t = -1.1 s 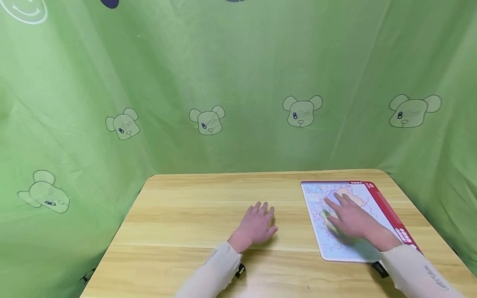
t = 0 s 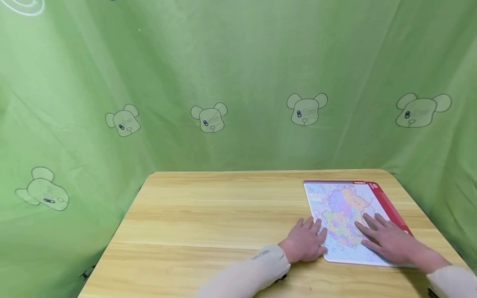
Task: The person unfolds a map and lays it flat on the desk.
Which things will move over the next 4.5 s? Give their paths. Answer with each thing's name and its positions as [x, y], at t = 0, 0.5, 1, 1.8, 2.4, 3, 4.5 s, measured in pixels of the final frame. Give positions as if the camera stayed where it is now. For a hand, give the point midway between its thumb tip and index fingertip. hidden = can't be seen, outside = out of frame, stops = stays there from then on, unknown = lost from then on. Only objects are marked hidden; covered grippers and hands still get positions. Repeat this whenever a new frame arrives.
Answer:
folding map with red border: [357, 220] [355, 220] [344, 218] [321, 214] [305, 211] [295, 209] [269, 208]
right hand: [366, 230] [366, 232] [355, 230] [332, 224] [316, 221] [309, 220] [290, 223]

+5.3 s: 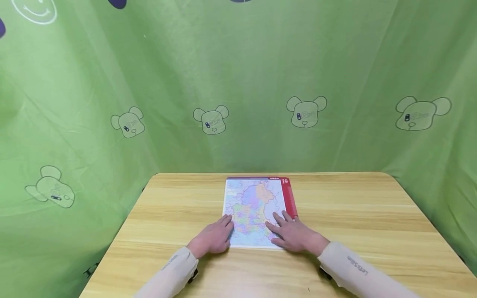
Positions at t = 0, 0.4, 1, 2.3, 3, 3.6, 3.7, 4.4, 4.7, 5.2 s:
folding map with red border: [259, 211] [256, 212] [258, 214] [251, 214] [254, 215] [253, 216] [253, 216] [252, 218] stops
left hand: [244, 229] [241, 229] [246, 226] [257, 239] [245, 207] [243, 211] [242, 212] [243, 223] [245, 228] [249, 236]

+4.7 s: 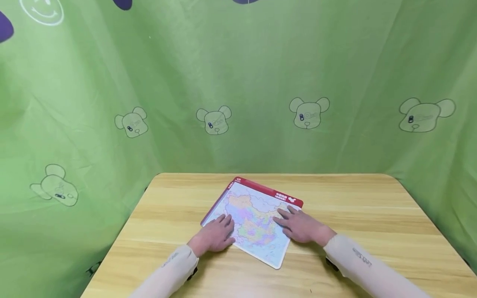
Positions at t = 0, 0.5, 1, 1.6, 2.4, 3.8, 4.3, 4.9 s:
left hand: [247, 229] [251, 236] [246, 222] [241, 221] [246, 233] [256, 240] [245, 217] [244, 218]

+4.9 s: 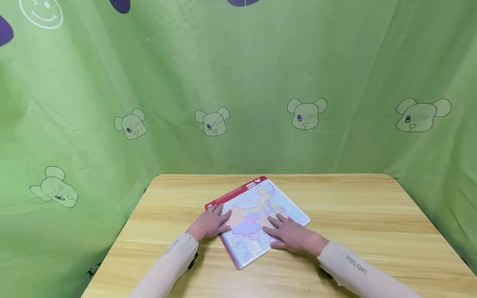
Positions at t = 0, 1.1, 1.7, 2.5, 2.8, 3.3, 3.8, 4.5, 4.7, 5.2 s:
folding map with red border: [254, 219] [253, 220] [254, 221] [258, 223] [257, 222] [255, 221] [253, 220] [250, 215] [247, 214] [245, 213]
left hand: [243, 219] [249, 229] [255, 236] [248, 223] [247, 224] [249, 229] [249, 230] [242, 233] [238, 232] [230, 235]
right hand: [277, 234] [279, 224] [279, 219] [276, 242] [277, 247] [279, 241] [279, 235] [273, 231] [270, 229] [259, 232]

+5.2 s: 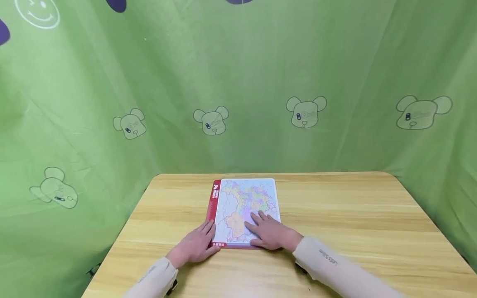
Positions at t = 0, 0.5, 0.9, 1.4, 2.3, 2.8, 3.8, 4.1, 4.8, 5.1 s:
folding map with red border: [244, 212] [246, 212] [245, 212] [245, 211] [244, 209] [245, 208] [256, 206] [261, 204] [273, 203] [278, 204]
left hand: [230, 234] [225, 230] [223, 230] [223, 230] [223, 230] [223, 231] [220, 230] [218, 230] [216, 228] [214, 229]
right hand: [258, 231] [245, 238] [242, 237] [242, 235] [243, 232] [246, 225] [279, 210] [298, 210] [330, 216] [342, 221]

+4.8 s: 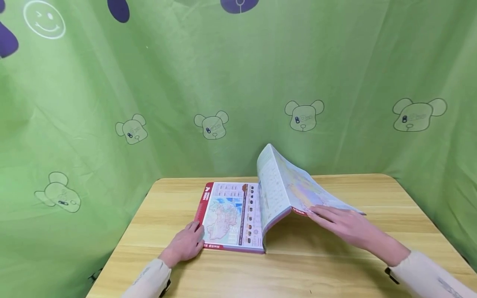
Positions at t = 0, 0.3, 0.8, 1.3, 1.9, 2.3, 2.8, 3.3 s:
folding map with red border: [273, 205] [278, 206] [289, 208] [288, 210] stops
right hand: [328, 217] [340, 222] [366, 231] [369, 239] [366, 245] [367, 248] [371, 250] [374, 249]

